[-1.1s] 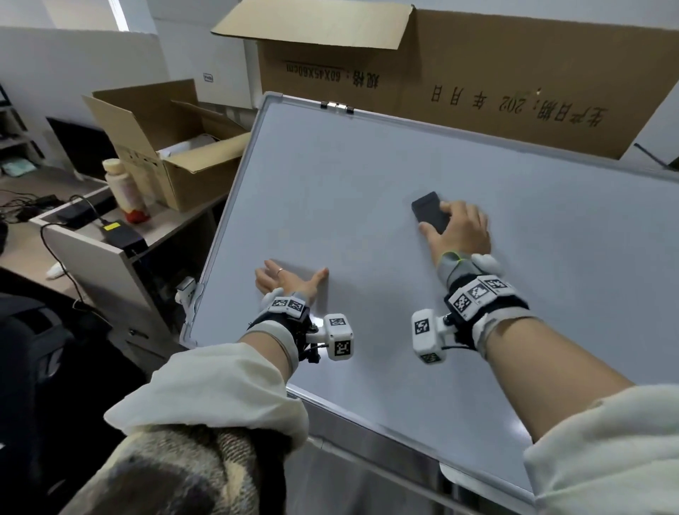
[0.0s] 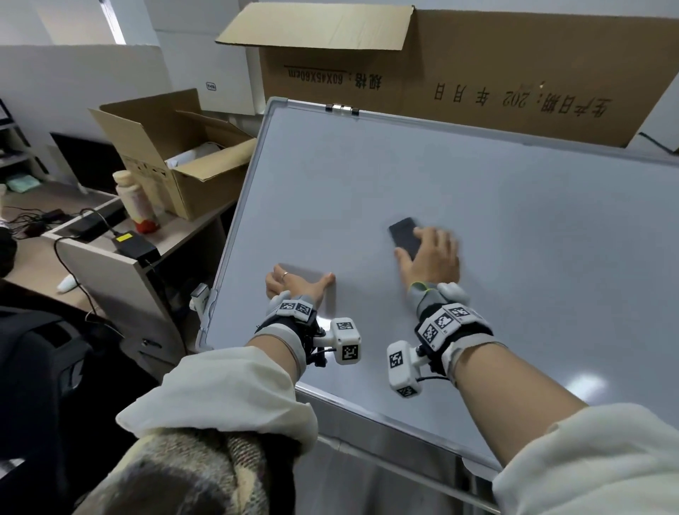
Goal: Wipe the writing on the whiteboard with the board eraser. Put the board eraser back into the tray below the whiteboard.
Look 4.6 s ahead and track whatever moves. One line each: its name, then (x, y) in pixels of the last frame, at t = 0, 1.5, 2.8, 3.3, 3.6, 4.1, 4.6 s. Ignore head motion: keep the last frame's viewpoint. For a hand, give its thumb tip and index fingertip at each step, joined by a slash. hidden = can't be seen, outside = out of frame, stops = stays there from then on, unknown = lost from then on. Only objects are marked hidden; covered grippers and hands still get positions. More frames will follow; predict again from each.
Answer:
dark grey board eraser: (407, 238) (260, 318) (510, 416) (439, 449) (452, 449) (498, 435) (538, 491)
left hand: (331, 275)/(275, 269) (213, 340)/(224, 354) (388, 413)/(384, 426) (377, 415)/(398, 431) (381, 414)/(396, 426) (388, 422)/(407, 433) (391, 423)/(395, 440)
right hand: (397, 251)/(415, 235) (261, 338)/(264, 314) (504, 436)/(522, 395) (443, 470)/(436, 436) (456, 472)/(453, 439) (491, 453)/(499, 401) (557, 497)/(582, 488)

